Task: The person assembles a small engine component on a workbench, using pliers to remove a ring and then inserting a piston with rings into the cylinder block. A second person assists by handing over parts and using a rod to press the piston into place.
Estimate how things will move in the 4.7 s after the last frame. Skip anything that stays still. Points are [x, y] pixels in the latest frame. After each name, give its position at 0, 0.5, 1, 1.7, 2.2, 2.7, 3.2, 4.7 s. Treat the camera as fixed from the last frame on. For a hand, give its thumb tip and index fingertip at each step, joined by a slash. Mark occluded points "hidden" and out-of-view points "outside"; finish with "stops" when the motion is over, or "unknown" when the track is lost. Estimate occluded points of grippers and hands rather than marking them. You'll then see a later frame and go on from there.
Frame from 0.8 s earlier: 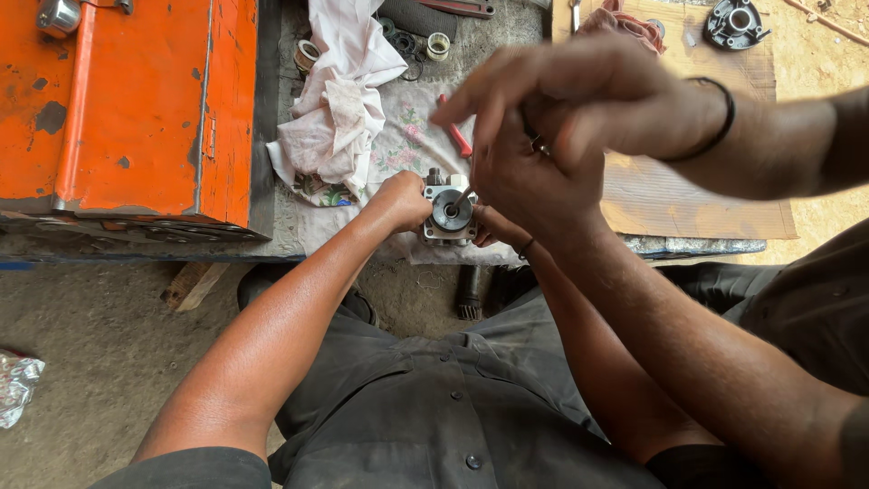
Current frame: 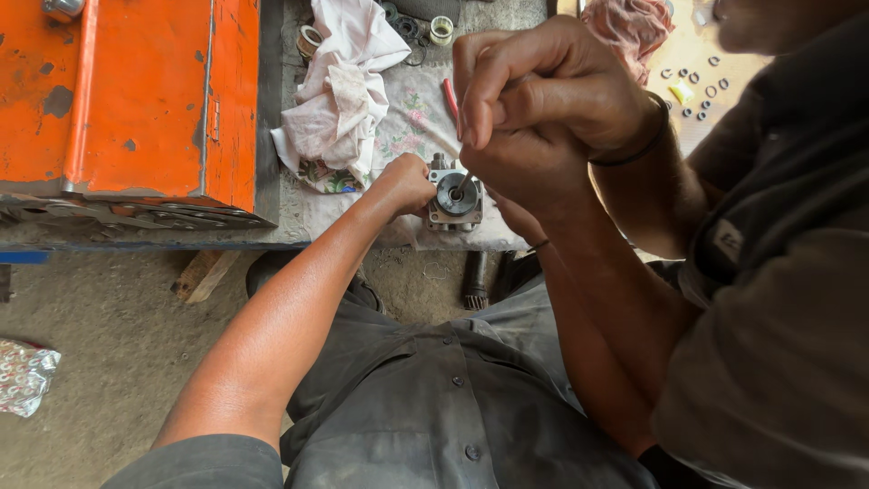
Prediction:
left hand: [427, 198]/[426, 197] [432, 176]/[435, 158] [450, 197]/[456, 181] [450, 195]/[457, 182] [453, 200]/[454, 187] [455, 184]/[453, 181] [449, 192]/[452, 183] [438, 227]/[427, 192]
right hand: [484, 160]/[474, 153] [462, 208]/[458, 174] [466, 198]/[467, 181] [476, 196]/[483, 183] [474, 207]/[480, 187] [488, 210]/[474, 196] [484, 225]/[471, 214] [597, 120]/[601, 103]

